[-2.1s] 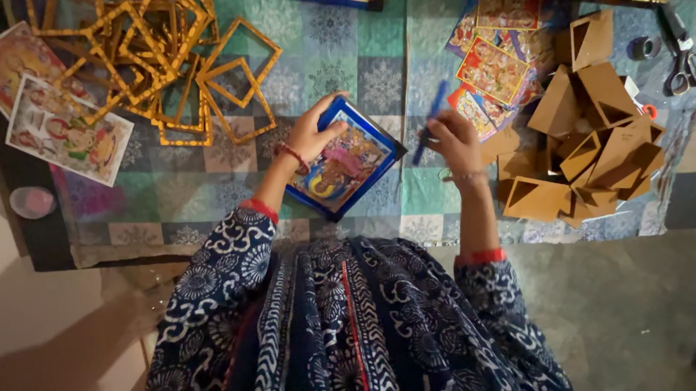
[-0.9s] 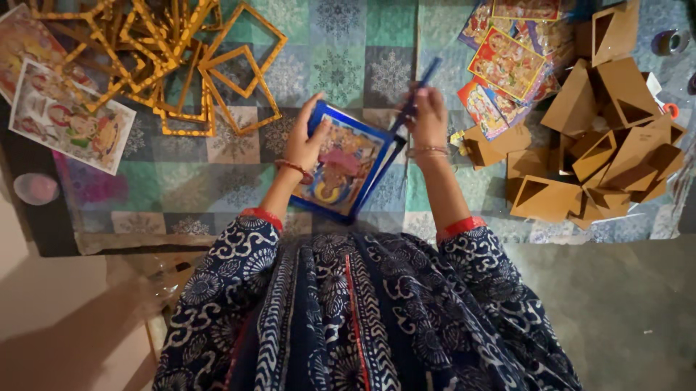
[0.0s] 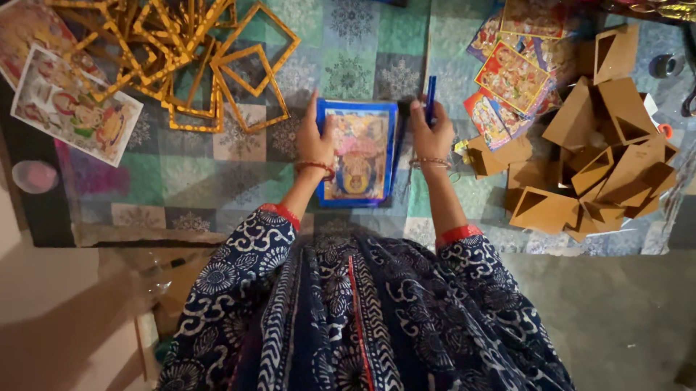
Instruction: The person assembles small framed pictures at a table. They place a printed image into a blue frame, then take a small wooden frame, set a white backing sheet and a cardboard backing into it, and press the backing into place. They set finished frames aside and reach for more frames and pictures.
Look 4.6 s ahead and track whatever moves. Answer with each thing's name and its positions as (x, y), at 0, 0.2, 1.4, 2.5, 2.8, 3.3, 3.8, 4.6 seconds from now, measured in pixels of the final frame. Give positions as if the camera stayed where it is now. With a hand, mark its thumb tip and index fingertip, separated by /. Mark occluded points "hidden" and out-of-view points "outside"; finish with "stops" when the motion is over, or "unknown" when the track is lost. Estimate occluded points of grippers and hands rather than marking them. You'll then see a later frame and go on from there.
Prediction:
blue framed deity picture: (358, 153) (361, 168) (355, 181) (354, 171) (353, 167) (350, 172) (348, 184) (350, 182)
blue frame edge strip: (430, 105) (404, 93) (381, 129) (336, 113) (367, 100) (371, 108) (367, 115) (349, 130)
left hand: (331, 114)/(314, 88) (336, 131)/(326, 105) (361, 137)/(359, 128) (328, 135)/(319, 126) (351, 109)/(350, 100) (359, 111)/(350, 107) (356, 119)/(347, 122) (341, 126)/(329, 134)
right hand: (416, 104)/(423, 100) (404, 99)/(398, 96) (395, 164)/(405, 152) (401, 136)/(411, 122) (394, 120)/(397, 108) (391, 130)/(397, 120) (388, 140)/(395, 128) (391, 143)/(395, 128)

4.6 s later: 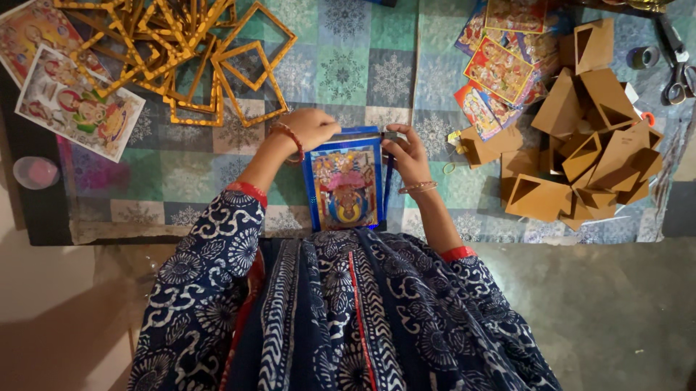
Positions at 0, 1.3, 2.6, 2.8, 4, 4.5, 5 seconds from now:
blue frame edge strip: (345, 131) (323, 134) (354, 133) (352, 116) (348, 137) stops
left hand: (337, 128)/(326, 137) (327, 123)/(308, 144) (364, 132)/(360, 129) (361, 119)/(356, 117) (357, 140)/(365, 132) (364, 137)/(365, 132) (368, 144)/(362, 138)

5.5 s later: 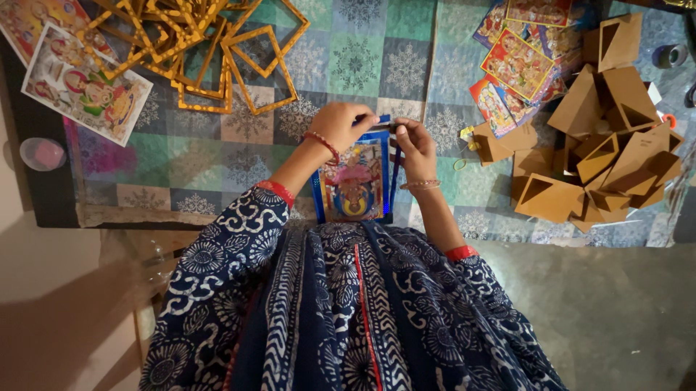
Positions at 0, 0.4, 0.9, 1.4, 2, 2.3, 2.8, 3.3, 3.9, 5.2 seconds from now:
blue frame edge strip: (357, 125) (357, 130) (348, 111) (359, 130) (356, 134) (356, 136) (356, 137) (358, 139) (360, 138) (361, 144)
left hand: (377, 119)/(371, 120) (376, 127)/(370, 128) (365, 104)/(356, 104) (378, 129)/(376, 124) (373, 136)/(371, 128) (377, 136)/(374, 129) (379, 138)/(378, 129) (384, 142)/(380, 134) (389, 142)/(384, 134) (391, 151)/(388, 142)
right hand: (401, 128)/(397, 124) (399, 132)/(395, 125) (399, 130)/(395, 125) (399, 134)/(396, 128) (401, 134)/(398, 127) (402, 134)/(400, 127) (404, 133)/(404, 130) (404, 132)/(405, 131) (408, 133)/(404, 130) (415, 141)/(411, 136)

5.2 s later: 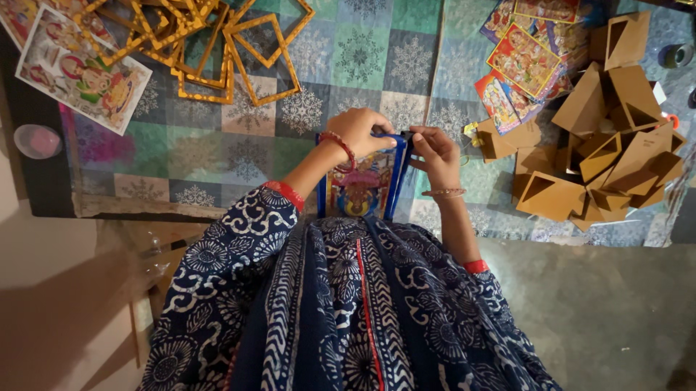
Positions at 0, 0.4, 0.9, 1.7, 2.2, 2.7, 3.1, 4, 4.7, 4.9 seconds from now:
blue framed deity picture: (360, 178) (359, 178) (359, 176) (357, 178) (354, 177) (355, 176) (357, 182) (360, 144) (362, 159) (362, 163)
blue frame edge strip: (362, 138) (361, 137) (360, 136) (359, 138) (356, 137) (356, 136) (360, 149) (382, 98) (383, 119) (386, 125)
left hand: (393, 145)/(389, 136) (393, 142)/(391, 134) (392, 144)/(392, 135) (390, 144)/(390, 131) (387, 144)/(387, 130) (386, 140)/(385, 128) (389, 158)/(388, 133) (342, 109)/(342, 84) (350, 123)/(350, 100) (352, 129)/(353, 107)
right hand: (417, 137)/(413, 131) (418, 135)/(414, 131) (417, 133)/(412, 129) (408, 139)/(404, 134) (398, 145)/(399, 128) (403, 140)/(400, 129) (409, 152)/(408, 134) (411, 124)/(412, 111) (409, 141)/(410, 130) (410, 150)/(411, 141)

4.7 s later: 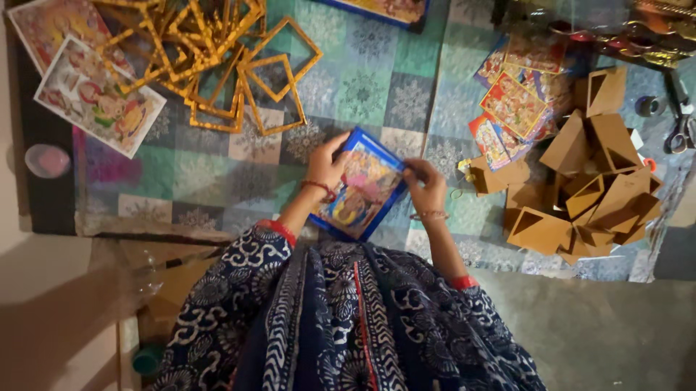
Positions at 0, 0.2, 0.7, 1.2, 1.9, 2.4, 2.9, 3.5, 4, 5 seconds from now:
blue framed deity picture: (360, 186) (360, 190) (337, 184) (335, 210) (336, 213) (333, 208) (333, 205) stops
blue frame edge strip: (382, 149) (384, 154) (379, 163) (381, 200) (384, 208) (380, 199) (381, 197) (377, 189) (371, 185) (378, 188)
small black corner piece: hidden hidden hidden (391, 131) (384, 159) (388, 161) (387, 150) (377, 152) (354, 146) (364, 153)
left hand: (350, 151)/(350, 130) (351, 157)/(353, 136) (351, 143)/(361, 128) (353, 179)/(357, 170) (361, 182)/(370, 172) (356, 174)/(369, 162) (355, 173)/(366, 163) (354, 165)/(363, 153) (347, 159)/(345, 139) (358, 163)/(362, 148)
right hand: (406, 170)/(406, 160) (406, 179)/(407, 171) (427, 15)/outside (388, 133)/(387, 117) (387, 166)/(384, 155) (386, 163)/(388, 154) (386, 151)/(386, 139) (381, 154)/(379, 144) (368, 151)/(362, 142) (376, 161)/(374, 147)

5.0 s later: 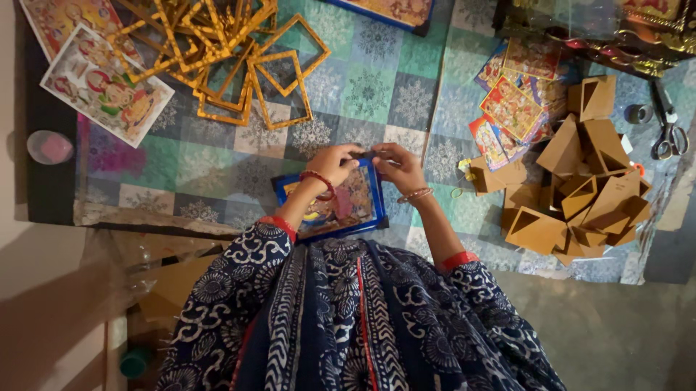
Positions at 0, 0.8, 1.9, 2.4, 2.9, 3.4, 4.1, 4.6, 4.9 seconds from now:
blue framed deity picture: (331, 200) (345, 180) (361, 153) (368, 152) (370, 146) (367, 141) (359, 148) (403, 119) (409, 116)
blue frame edge strip: (377, 189) (384, 157) (405, 152) (412, 156) (414, 149) (411, 144) (406, 130) (432, 91) (429, 95)
small black corner piece: (364, 154) (367, 128) (408, 117) (420, 120) (421, 114) (416, 110) (396, 97) (400, 64) (390, 72)
left hand: (358, 164)/(362, 150) (354, 137)/(356, 126) (333, 194)/(305, 144) (332, 191)/(316, 137) (335, 176)/(308, 122) (384, 119)/(395, 95) (387, 119)/(406, 84) (395, 83)/(404, 50) (385, 79)/(389, 55)
right hand: (375, 162)/(374, 149) (373, 132)/(374, 122) (412, 124)/(406, 103) (422, 124)/(419, 111) (435, 148)/(446, 132) (404, 188)/(417, 172) (413, 174)/(422, 155) (451, 130)/(462, 113) (456, 125)/(466, 110)

